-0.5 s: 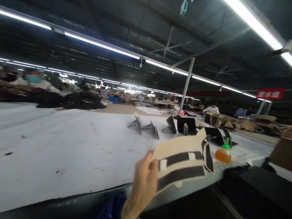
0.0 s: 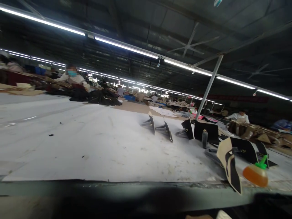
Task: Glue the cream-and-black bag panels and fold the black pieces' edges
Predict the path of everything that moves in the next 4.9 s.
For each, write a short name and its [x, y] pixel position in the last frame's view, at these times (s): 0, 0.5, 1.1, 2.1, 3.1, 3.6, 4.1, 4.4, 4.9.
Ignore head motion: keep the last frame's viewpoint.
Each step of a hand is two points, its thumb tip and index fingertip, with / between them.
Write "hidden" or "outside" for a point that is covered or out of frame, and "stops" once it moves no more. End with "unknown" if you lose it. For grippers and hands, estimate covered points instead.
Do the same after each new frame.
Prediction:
cream-and-black bag panel: [222, 203] outside outside outside outside outside outside outside outside

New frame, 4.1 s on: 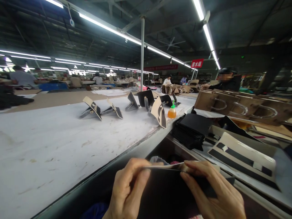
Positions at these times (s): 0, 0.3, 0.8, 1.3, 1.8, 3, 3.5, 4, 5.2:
cream-and-black bag panel: [173, 166] [167, 170] [162, 169] [160, 169] [162, 167] [197, 162] [202, 155] [192, 153] [188, 163]
black lining piece: [167, 195] [168, 196] [165, 196] [168, 197] [166, 189] [163, 175] [174, 183] [183, 178] [189, 191]
left hand: [143, 169]/[146, 168] [145, 172]/[149, 173] [144, 169]/[147, 173] [157, 170]/[156, 174] [143, 171]/[145, 170] unknown
right hand: [187, 170]/[185, 165] [184, 169]/[183, 165] [182, 170]/[174, 164] [179, 170]/[173, 170] [192, 166]/[188, 162] [220, 178]/[219, 180] [219, 180]/[212, 173] [208, 171]/[206, 164] [218, 170]/[222, 182]

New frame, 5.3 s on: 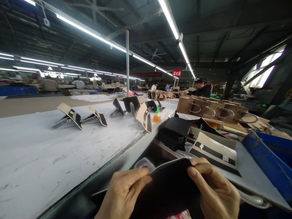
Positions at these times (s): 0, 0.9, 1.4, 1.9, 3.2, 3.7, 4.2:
cream-and-black bag panel: [165, 164] [182, 164] [158, 189] [153, 184] [138, 156] [139, 158] [146, 164]
black lining piece: [168, 190] [181, 190] hidden hidden hidden hidden hidden
left hand: [149, 175]/[149, 189] [176, 165]/[180, 169] [168, 158]/[171, 176] [141, 159]/[144, 157] [130, 167]/[129, 160] unknown
right hand: [188, 167]/[192, 178] [188, 174]/[189, 181] [158, 174]/[155, 171] [166, 164]/[167, 168] [158, 153]/[165, 142] [161, 151]/[163, 158] [166, 142]/[166, 145]

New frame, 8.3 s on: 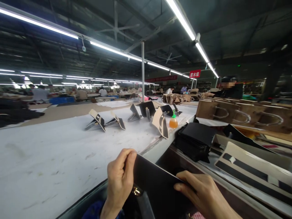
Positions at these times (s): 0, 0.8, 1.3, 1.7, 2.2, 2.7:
cream-and-black bag panel: [153, 189] [159, 193] outside hidden hidden hidden
black lining piece: [197, 133] [197, 133] [197, 133] [197, 133] [196, 133] [181, 149]
left hand: [132, 152]/[136, 158] [138, 155]/[138, 160] unknown
right hand: [177, 183]/[178, 183] [182, 193]/[181, 188] outside [219, 142]/[221, 141] [199, 140]/[200, 138] [178, 159]/[176, 163]

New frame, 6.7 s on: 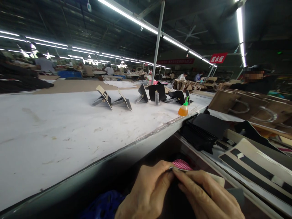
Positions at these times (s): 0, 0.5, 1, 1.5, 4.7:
cream-and-black bag panel: [192, 173] [181, 175] [181, 167] [178, 170] [219, 159]
black lining piece: [177, 202] [180, 200] [178, 192] [179, 199] [203, 186]
left hand: [169, 173]/[175, 167] [167, 174]/[176, 178] [160, 161]/[167, 172] [158, 164]/[161, 175] [182, 160]/[189, 163]
right hand: [187, 184]/[177, 171] [197, 176]/[196, 174] [202, 172]/[206, 168] [201, 173]/[204, 170] unknown

